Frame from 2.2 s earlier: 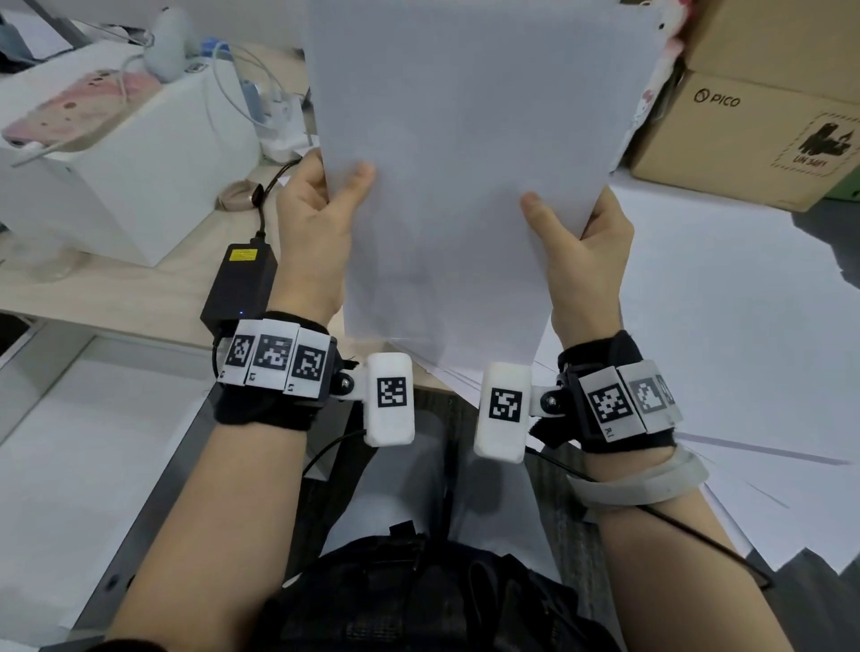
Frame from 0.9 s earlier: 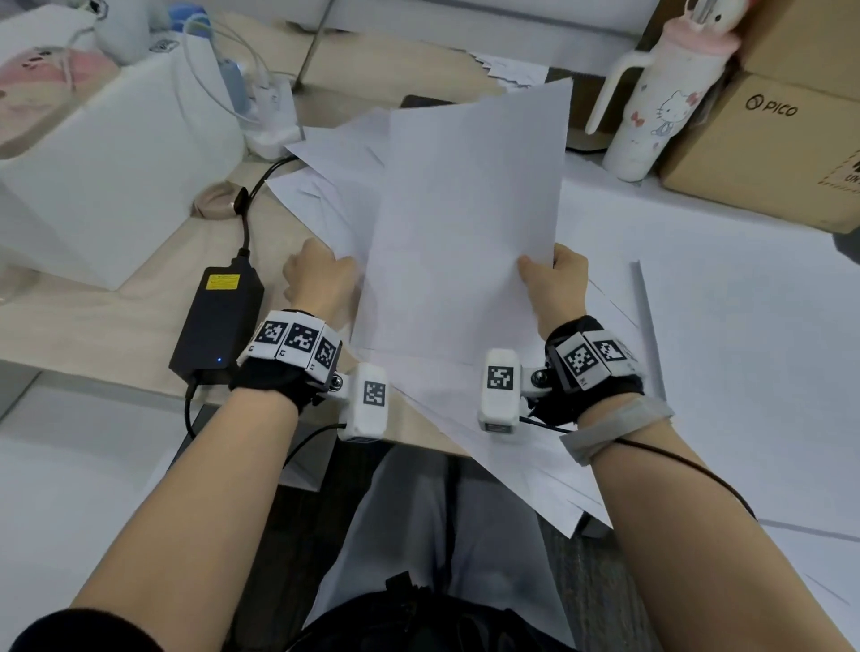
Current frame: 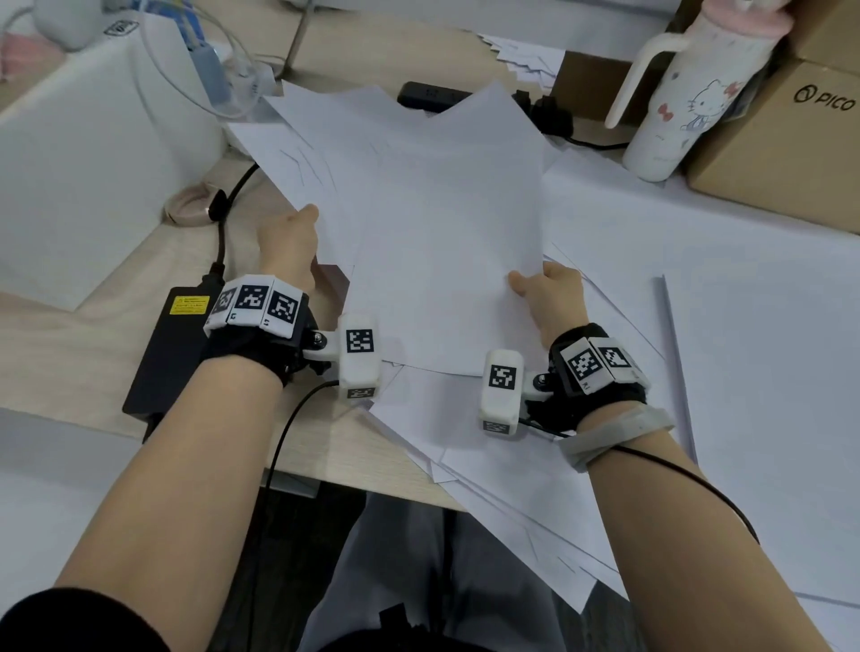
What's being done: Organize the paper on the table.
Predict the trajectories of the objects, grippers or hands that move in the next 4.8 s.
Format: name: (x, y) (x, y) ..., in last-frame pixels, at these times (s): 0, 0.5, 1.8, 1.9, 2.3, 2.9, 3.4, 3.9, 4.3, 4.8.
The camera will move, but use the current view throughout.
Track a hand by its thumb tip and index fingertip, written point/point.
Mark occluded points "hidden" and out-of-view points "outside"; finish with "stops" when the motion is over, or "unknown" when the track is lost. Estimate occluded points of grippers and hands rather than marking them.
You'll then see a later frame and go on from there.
stack of white paper: (447, 262) (447, 257) (469, 265) (464, 266) (455, 271) (440, 278) (436, 274) (441, 256) (453, 259) (473, 157)
few white paper sheets: (336, 182) (354, 196) (400, 172) (412, 225) (427, 248) (425, 248) (429, 265) hidden hidden hidden
left hand: (314, 214)/(313, 223) (312, 218)/(324, 204) (331, 196)/(340, 167) (327, 224)/(339, 199) (344, 264)/(309, 228) (314, 263)/(305, 276) (356, 313)/(344, 308) (356, 289)/(358, 249) (369, 291)/(373, 282) (339, 215)/(322, 169)
right hand: (511, 281)/(519, 289) (511, 283)/(516, 291) (517, 290)/(513, 297) (521, 279)/(511, 286) (509, 283)/(506, 282) (508, 285)/(507, 275) (519, 282)/(521, 296) (528, 277)/(523, 284) (518, 291)/(508, 269) (558, 252)/(560, 216)

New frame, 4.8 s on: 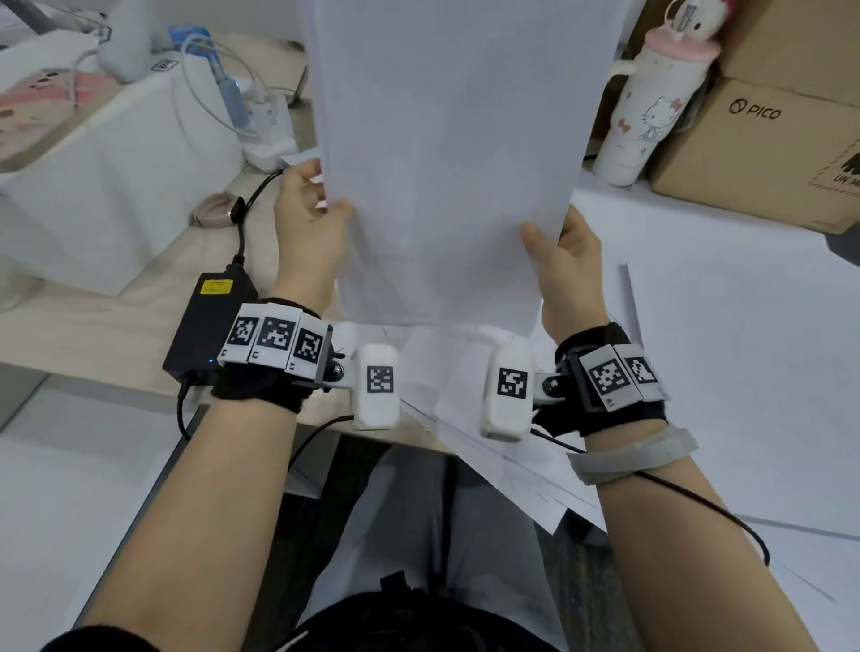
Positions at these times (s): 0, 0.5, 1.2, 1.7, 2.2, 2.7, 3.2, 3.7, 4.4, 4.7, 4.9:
stack of white paper: (450, 155) (459, 178) (463, 190) (453, 235) (454, 237) (446, 239) (440, 253) (456, 287) (443, 281) (438, 271) (430, 257)
white paper sheet: hidden hidden hidden (341, 255) (341, 246) (327, 252) (307, 139) (392, 178) (393, 235) (419, 246) (427, 255)
left hand: (343, 205)/(329, 168) (343, 200)/(364, 202) (359, 243)/(375, 248) (348, 244)/(318, 236) (337, 224)/(325, 242) (325, 247)/(324, 246) (291, 101)/(311, 102) (332, 199)/(335, 185) (310, 250)/(328, 227) (350, 258)/(355, 234) (364, 261)/(353, 227)
right hand: (523, 231)/(523, 201) (508, 272)/(509, 256) (509, 255)/(508, 252) (499, 271)/(499, 272) (503, 276)/(502, 282) (498, 274)/(496, 275) (493, 281)/(494, 289) (503, 282)/(503, 293) (505, 279)/(501, 287) (503, 271)/(500, 292) (494, 274)/(496, 286)

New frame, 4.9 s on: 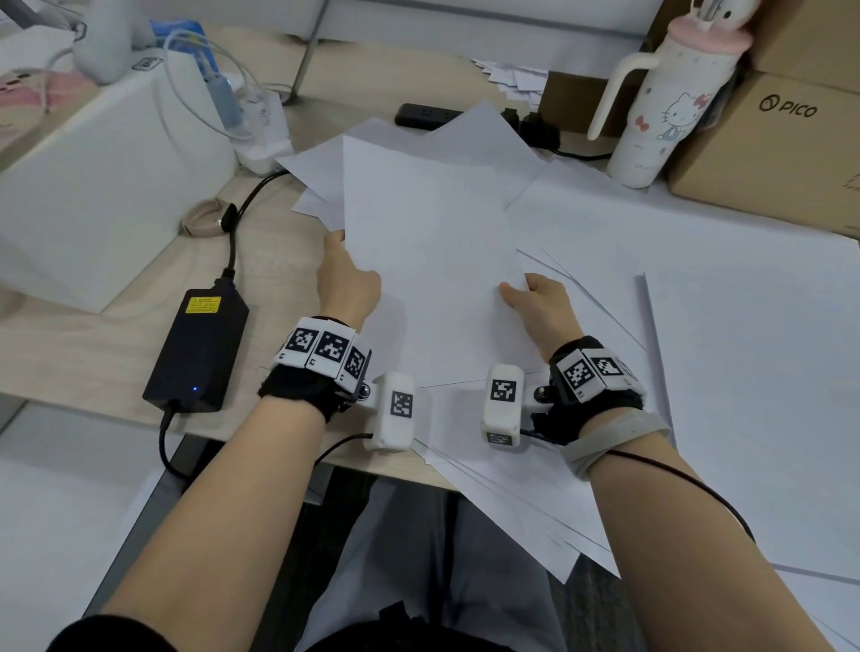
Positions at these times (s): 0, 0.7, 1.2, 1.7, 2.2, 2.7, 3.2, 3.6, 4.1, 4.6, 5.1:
stack of white paper: (433, 269) (450, 199) (474, 174) (493, 274) (490, 282) (484, 282) (489, 324) (484, 296) (487, 296) (477, 256) (469, 240)
white paper sheet: hidden hidden hidden (379, 242) (387, 229) (316, 187) (435, 181) (458, 288) (484, 293) hidden hidden
left hand: (362, 274)/(350, 236) (356, 226)/(357, 205) (359, 215)/(377, 213) (369, 300)/(359, 273) (385, 287)/(372, 293) (280, 208)/(273, 241) (337, 185)/(366, 193) (371, 291)/(385, 274) (402, 301)/(418, 281) (364, 262)/(339, 247) (387, 231)/(378, 246)
right hand: (501, 287)/(504, 299) (530, 264)/(528, 249) (519, 286)/(523, 269) (548, 335)/(545, 326) (547, 342)/(545, 332) (545, 344)/(546, 342) (544, 345)/(545, 341) (562, 335)/(559, 344) (561, 332)/(557, 342) (555, 298)/(546, 300) (540, 276)/(532, 275)

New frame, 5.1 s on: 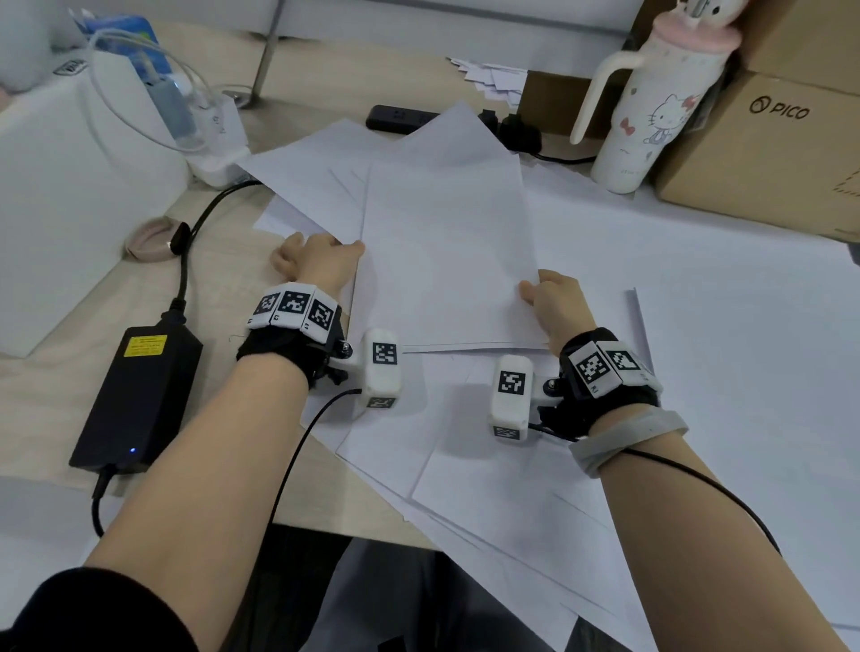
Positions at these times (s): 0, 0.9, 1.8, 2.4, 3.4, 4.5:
stack of white paper: (447, 255) (446, 256) (442, 288) (446, 261) (443, 257) (440, 306)
white paper sheet: (320, 182) (315, 174) (404, 194) (443, 258) hidden hidden
white paper sheet: hidden hidden hidden (323, 219) (328, 214) (240, 147)
left hand: (358, 248)/(349, 264) (332, 240)/(341, 235) (335, 197)/(317, 155) (377, 285)/(351, 241) (342, 268)/(324, 279) (221, 250)/(229, 225)
right hand: (525, 293)/(517, 292) (522, 296)/(518, 290) (520, 297)/(516, 298) (521, 288)/(525, 300) (517, 292)/(517, 306) (520, 346)/(519, 352)

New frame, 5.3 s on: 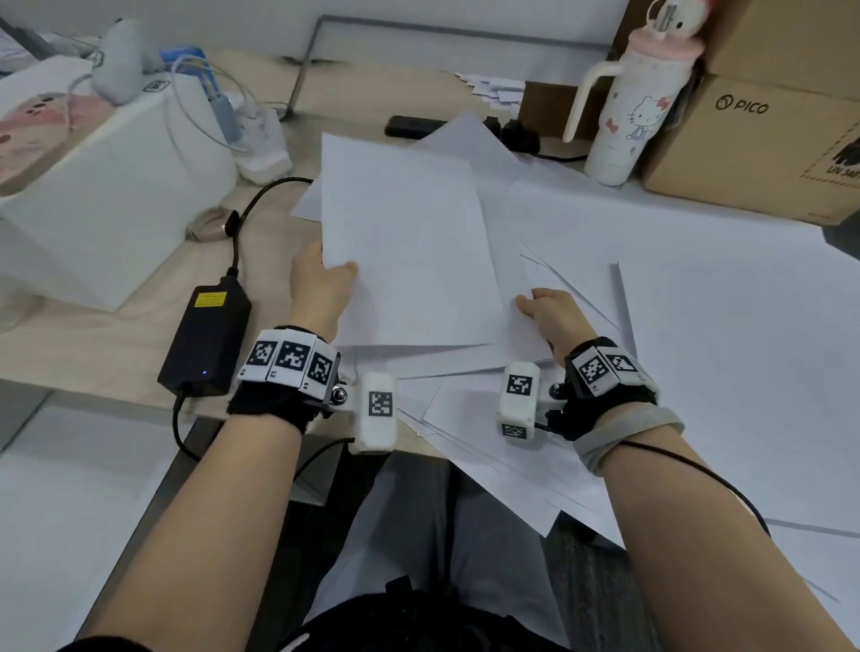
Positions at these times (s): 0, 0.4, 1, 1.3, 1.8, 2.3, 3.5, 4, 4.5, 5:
stack of white paper: (450, 285) (451, 277) (444, 267) (448, 229) (443, 230) (441, 231) (441, 233) (449, 238) (444, 238) (432, 236)
white paper sheet: (406, 245) (445, 271) hidden hidden hidden hidden hidden hidden hidden hidden
white paper sheet: hidden (340, 187) (340, 187) (340, 187) (340, 187) (339, 173) (324, 97) (393, 207) (433, 226) hidden
left hand: (350, 263)/(350, 241) (385, 292)/(382, 275) (358, 263)/(337, 254) (341, 235)/(327, 236) (348, 216)/(295, 201) (367, 198)/(344, 217) (303, 82)/(306, 72) (334, 185)/(338, 175) (380, 223)/(371, 189) (375, 235)/(362, 242)
right hand: (517, 303)/(517, 303) (513, 294)/(517, 300) (513, 285)/(518, 289) (508, 251)/(510, 254) (502, 253)/(508, 263) (500, 251)/(506, 263) (499, 253)/(498, 258) (496, 253)/(492, 257) stops

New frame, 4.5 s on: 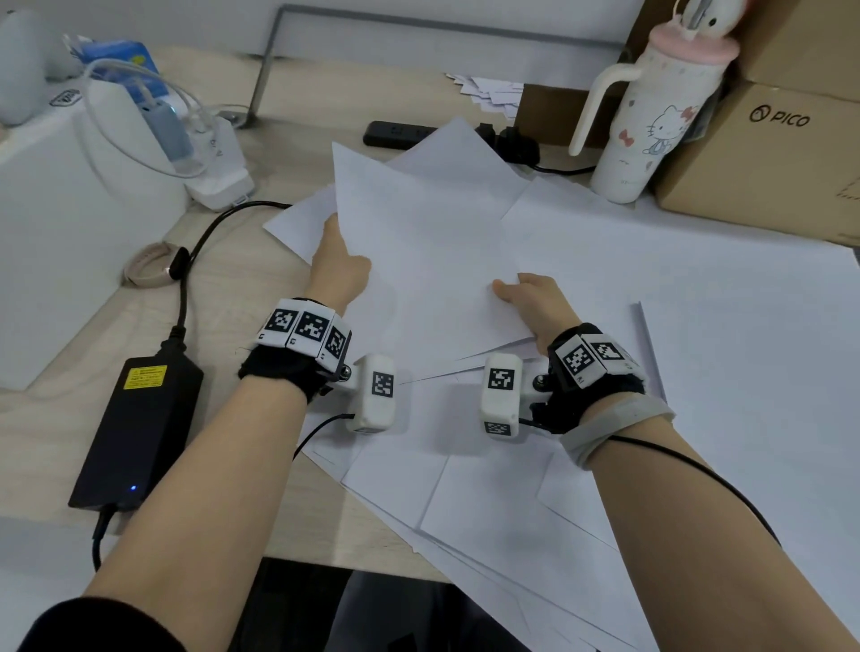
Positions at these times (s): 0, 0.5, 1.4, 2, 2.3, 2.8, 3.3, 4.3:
stack of white paper: (437, 276) (423, 275) (462, 226) (497, 273) (499, 286) (489, 327) (479, 414) (479, 396)
left hand: (360, 260)/(348, 217) (355, 276)/(338, 285) (340, 289)/(319, 253) (354, 306)/(344, 282) (334, 302)/(348, 280) (305, 329)/(346, 336) (301, 420)/(308, 411) (320, 401)/(320, 401)
right hand: (492, 286)/(489, 294) (496, 294)/(490, 293) (570, 359)/(568, 316) (581, 372)/(597, 328) (594, 366)/(601, 330) (590, 379)/(589, 386) (568, 437)/(590, 462) (569, 433)/(566, 432)

